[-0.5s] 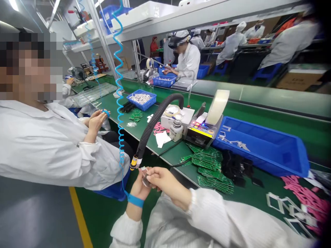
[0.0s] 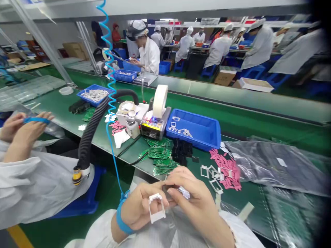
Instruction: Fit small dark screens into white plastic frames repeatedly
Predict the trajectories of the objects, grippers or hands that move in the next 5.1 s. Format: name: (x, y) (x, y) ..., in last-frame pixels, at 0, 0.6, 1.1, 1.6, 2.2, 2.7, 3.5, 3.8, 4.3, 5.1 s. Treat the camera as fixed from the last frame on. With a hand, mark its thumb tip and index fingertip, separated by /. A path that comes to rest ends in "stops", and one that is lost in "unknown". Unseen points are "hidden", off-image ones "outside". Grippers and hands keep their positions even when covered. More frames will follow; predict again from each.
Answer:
white plastic frame: (157, 207) (197, 219) hidden hidden (177, 189) (168, 186) (174, 197) (176, 195) (165, 174) (174, 179)
small dark screen: (168, 191) (200, 196) (194, 194) (185, 183) (184, 177) (178, 180) (184, 183) (181, 181) (173, 167) (186, 177)
left hand: (148, 202)/(170, 205) (195, 232)/(206, 219) unknown
right hand: (169, 187)/(164, 186) (206, 186)/(205, 191) (197, 184)/(194, 188) (193, 187)/(194, 192) (185, 189)/(184, 173) (177, 184)/(176, 175) (187, 176)/(187, 178) (186, 174)/(185, 178) (188, 181)/(188, 188) (187, 180)/(186, 170)

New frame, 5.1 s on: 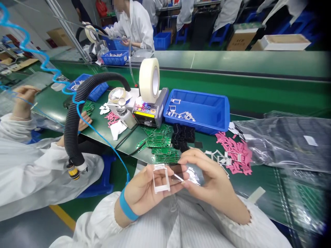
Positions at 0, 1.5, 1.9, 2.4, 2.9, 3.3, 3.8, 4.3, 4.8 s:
white plastic frame: (161, 178) (177, 182) (181, 184) (177, 174) (178, 184) (173, 174) (171, 183) (174, 174) (171, 164)
small dark screen: (177, 174) (177, 182) (181, 184) (177, 174) (178, 184) (173, 174) (171, 183) (174, 174) hidden
white backing plate: hidden hidden (238, 125) (251, 132) (184, 163) (180, 163) (184, 171) (190, 169) (171, 162)
left hand: (151, 163)/(172, 172) (169, 174)/(183, 181) (172, 181)/(184, 175) (172, 171)/(186, 169) (172, 186)/(188, 182) (167, 174)/(180, 169) (166, 181)/(182, 179) (170, 177)/(181, 167) (171, 166)/(174, 158)
right hand: (181, 175)/(179, 165) (175, 193)/(176, 171) (231, 126)/(230, 123) (253, 127)/(238, 128) (190, 167)/(181, 159) (190, 166)/(186, 168) (196, 169)/(188, 176) (194, 175)/(189, 171) (173, 177)/(170, 170)

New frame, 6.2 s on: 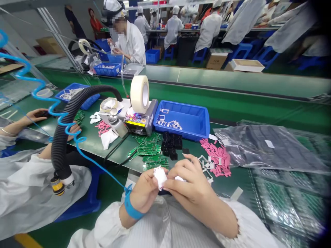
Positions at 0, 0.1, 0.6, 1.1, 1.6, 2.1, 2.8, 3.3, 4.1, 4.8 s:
white plastic frame: (160, 178) (155, 174) (151, 171) (138, 177) (81, 188) (74, 189) (133, 174) (136, 173) (133, 171) (137, 171)
small dark screen: hidden hidden hidden hidden (81, 187) (74, 189) (133, 174) (137, 174) (133, 171) (137, 171)
white backing plate: (160, 177) (155, 173) (151, 170) hidden hidden hidden hidden hidden hidden hidden
left hand: (157, 177)/(166, 170) (151, 174)/(159, 166) (151, 174)/(151, 155) (137, 187)/(144, 176) (74, 190)/(72, 181) (70, 191)/(68, 183) (129, 173)/(137, 165) (132, 177)/(135, 165) (132, 166)/(134, 161) (131, 172)/(132, 160)
right hand: (168, 179)/(164, 185) (163, 180)/(159, 181) (157, 175)/(156, 170) (140, 181)/(137, 180) (145, 132)/(146, 135) (140, 130)/(144, 133) (132, 183)/(135, 191) (139, 171)/(144, 179) (128, 189)/(131, 160) (154, 169)/(151, 167)

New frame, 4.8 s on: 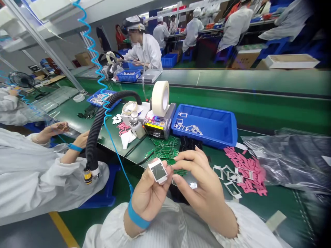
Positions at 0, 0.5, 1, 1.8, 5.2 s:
white plastic frame: (158, 172) (160, 171) (159, 163) (161, 166) (176, 171)
small dark screen: (158, 172) (160, 172) (159, 163) (162, 167) hidden
left hand: (153, 171)/(154, 160) (155, 170)/(156, 160) (156, 160)/(157, 155) (157, 165)/(158, 157) (172, 166)/(177, 163)
right hand: (176, 171)/(173, 169) (166, 164)/(169, 168) (165, 192)/(168, 201) (166, 160)/(168, 168) (244, 151)/(242, 151)

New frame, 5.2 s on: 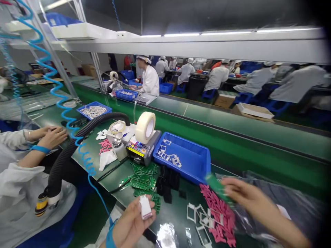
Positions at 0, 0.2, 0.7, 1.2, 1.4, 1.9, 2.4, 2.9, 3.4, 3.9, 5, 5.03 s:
white plastic frame: (145, 207) (143, 203) (151, 206) (146, 223) (145, 226) (154, 200) hidden hidden hidden hidden hidden hidden
white backing plate: (145, 206) (143, 202) (151, 204) (147, 222) hidden hidden hidden hidden hidden hidden hidden hidden
green circuit board: (218, 189) (167, 209) (177, 203) (153, 202) (143, 205) (144, 207) (145, 206) (169, 193) (225, 145) (232, 168) stops
green circuit board: (220, 192) (169, 210) (171, 212) stops
white plastic frame: hidden hidden hidden hidden hidden hidden hidden hidden hidden hidden (126, 225) (119, 223)
left hand: (141, 201)/(148, 197) (140, 197)/(146, 193) (147, 198)/(154, 197) (146, 199)/(159, 208) (148, 197)/(157, 207) (139, 198)/(148, 214) (139, 202)/(152, 210) (159, 198)/(161, 194) (153, 190)/(155, 186) (141, 201)/(141, 197) (125, 220)/(131, 216) (118, 217)/(124, 214)
right hand: (210, 192)/(208, 193) (177, 205)/(174, 206) (182, 200)/(183, 205) (172, 198)/(169, 200) (160, 212)/(158, 210) (160, 212)/(158, 209) (162, 213)/(157, 209) (155, 212)/(162, 198) (218, 151)/(219, 150) (215, 167)/(215, 169) (185, 198)/(184, 196) (185, 199)/(185, 197)

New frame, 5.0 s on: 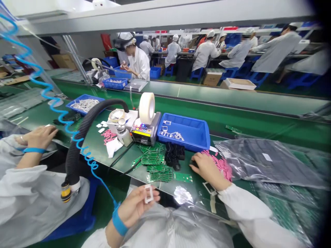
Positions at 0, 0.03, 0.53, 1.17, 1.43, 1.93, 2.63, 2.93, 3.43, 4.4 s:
white plastic frame: (148, 194) (141, 194) (67, 206) (112, 204) (145, 230) (177, 218) (176, 206) (163, 187) (167, 202) (178, 226)
small dark screen: (192, 163) (193, 164) (63, 212) (118, 212) (159, 214) (190, 200) (186, 191) (173, 179) (184, 194) (186, 197)
left hand: (146, 190)/(150, 187) (139, 190)/(144, 186) (73, 203)/(73, 198) (106, 199)/(119, 196) (142, 226)/(158, 224) (177, 223)/(188, 215) (176, 206)/(183, 201) (160, 184)/(168, 181) (165, 200)/(176, 198) (177, 243)/(191, 224)
right hand: (192, 165)/(191, 163) (193, 165)/(192, 164) (59, 213)/(61, 218) (125, 208)/(117, 201) (166, 205)/(157, 204) (192, 195)/(192, 200) (190, 193)/(191, 204) (188, 193)/(187, 199) (173, 201)/(172, 186) (188, 192)/(188, 197)

